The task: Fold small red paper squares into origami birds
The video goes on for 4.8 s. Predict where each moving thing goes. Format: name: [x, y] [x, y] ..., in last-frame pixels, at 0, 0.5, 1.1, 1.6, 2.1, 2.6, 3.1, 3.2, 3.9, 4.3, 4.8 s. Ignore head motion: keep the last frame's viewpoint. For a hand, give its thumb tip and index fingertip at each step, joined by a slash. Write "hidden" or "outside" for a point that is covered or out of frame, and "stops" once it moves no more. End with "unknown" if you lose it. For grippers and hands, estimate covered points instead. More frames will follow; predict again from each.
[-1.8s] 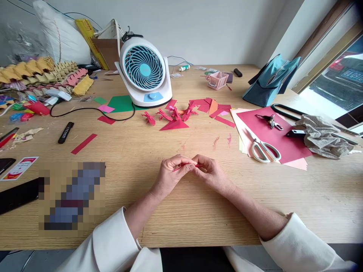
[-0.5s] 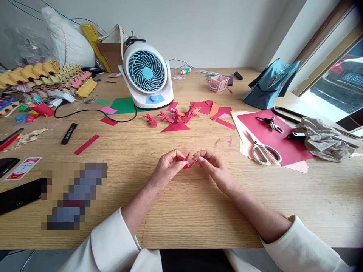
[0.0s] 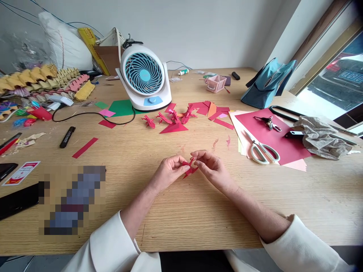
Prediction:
right hand: [195, 161]/[192, 156] [192, 165]/[194, 163] [193, 167]/[192, 168] [192, 164]/[195, 166] [192, 164]/[196, 170] [193, 167]/[195, 171] [195, 166]/[195, 171] [194, 167]/[196, 171] [193, 170]/[195, 173] stops

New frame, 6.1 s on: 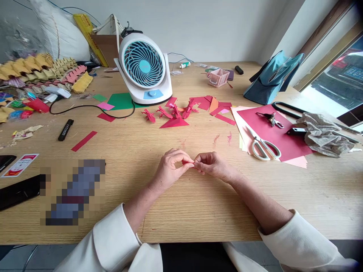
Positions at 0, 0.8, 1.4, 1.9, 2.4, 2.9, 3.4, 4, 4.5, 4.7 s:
small red origami bird: [189, 162] [190, 164] [190, 163] [190, 161] [190, 161] [185, 156] [187, 155] [190, 155] stops
left hand: [194, 163]/[193, 165] [193, 163]/[190, 167] [188, 160]/[187, 164] [191, 162]/[189, 164] [191, 159]/[189, 164] [192, 159]/[192, 153] [191, 158]/[189, 158] [192, 159]/[193, 154] [192, 158]/[190, 158] [194, 159]/[192, 160]
right hand: [191, 166]/[195, 168] [193, 163]/[197, 168] [193, 159]/[194, 161] [195, 162]/[193, 164] [194, 160]/[194, 162] [188, 163]/[191, 166] [189, 164]/[191, 162] [191, 163]/[193, 161] [194, 159]/[195, 156] [195, 157]/[196, 159]

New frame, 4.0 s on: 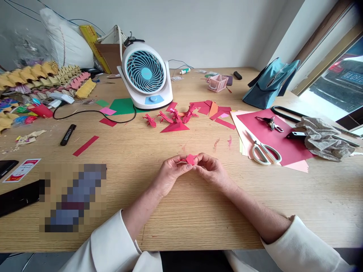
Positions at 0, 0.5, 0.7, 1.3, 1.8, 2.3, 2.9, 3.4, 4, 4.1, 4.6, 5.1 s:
small red origami bird: [191, 159] [190, 160] [191, 161] [187, 157] [188, 159] [192, 163] [193, 166] [190, 170] [191, 171] [192, 170] [193, 167] [193, 164]
left hand: [193, 164]/[193, 158] [193, 162]/[191, 162] [194, 164]/[193, 164] [190, 160]/[189, 159] [190, 160]/[179, 155] [191, 165]/[193, 163] [193, 166]/[192, 167] [192, 163]/[189, 168] [193, 164]/[190, 168] [194, 165]/[192, 168] [194, 165]/[192, 168] [189, 163]/[190, 165]
right hand: [191, 168]/[194, 166] [194, 163]/[195, 161] [196, 162]/[197, 163] [193, 163]/[192, 160] [193, 168]/[195, 161] [195, 165]/[192, 165] [194, 167]/[194, 167] [193, 167]/[192, 167] [195, 165]/[193, 166] stops

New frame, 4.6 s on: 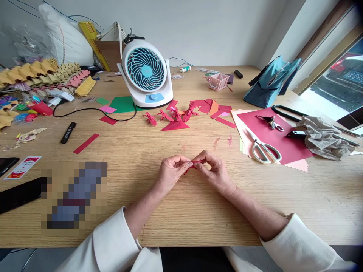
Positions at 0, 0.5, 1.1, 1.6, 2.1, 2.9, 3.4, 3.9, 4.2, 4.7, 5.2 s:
left hand: [194, 163]/[192, 167] [189, 161]/[190, 163] [188, 162]/[189, 164] [189, 163]/[191, 166] [191, 163]/[191, 166] [194, 166]/[194, 167] [193, 167]/[194, 167] [194, 168]/[195, 169] stops

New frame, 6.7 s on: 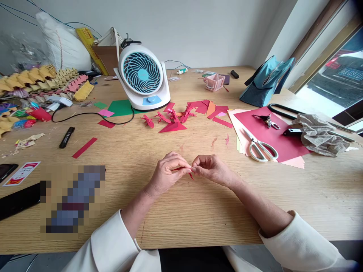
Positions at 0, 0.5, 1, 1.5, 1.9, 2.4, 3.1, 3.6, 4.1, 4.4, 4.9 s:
small red origami bird: [191, 173] [190, 173] [189, 169] [189, 168] [190, 168] [191, 170] [189, 167] [190, 169] [185, 168] [187, 168] [190, 169]
left hand: [192, 169]/[191, 171] [190, 166]/[187, 169] [190, 167]/[189, 168] [190, 166]/[190, 168] [191, 167]/[190, 168] [192, 168]/[189, 171] [189, 164]/[186, 168] [190, 166]/[188, 170] [187, 162]/[186, 167] [188, 162]/[190, 161] [182, 161]/[190, 160]
right hand: [190, 169]/[194, 172] [190, 167]/[192, 172] [189, 167]/[192, 172] [190, 167]/[193, 171] [190, 167]/[193, 172] [191, 166]/[195, 173] [192, 164]/[191, 165] [194, 167]/[191, 170] [189, 169]/[188, 165] [187, 167]/[189, 170] [190, 166]/[190, 171]

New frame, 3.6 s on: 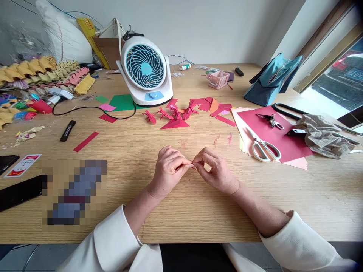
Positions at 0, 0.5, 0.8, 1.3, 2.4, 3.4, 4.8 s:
left hand: [192, 163]/[190, 167] [190, 159]/[188, 164] [191, 159]/[193, 158] [185, 158]/[193, 157] [194, 161]/[192, 164] [192, 159]/[189, 162] [189, 161]/[190, 163]

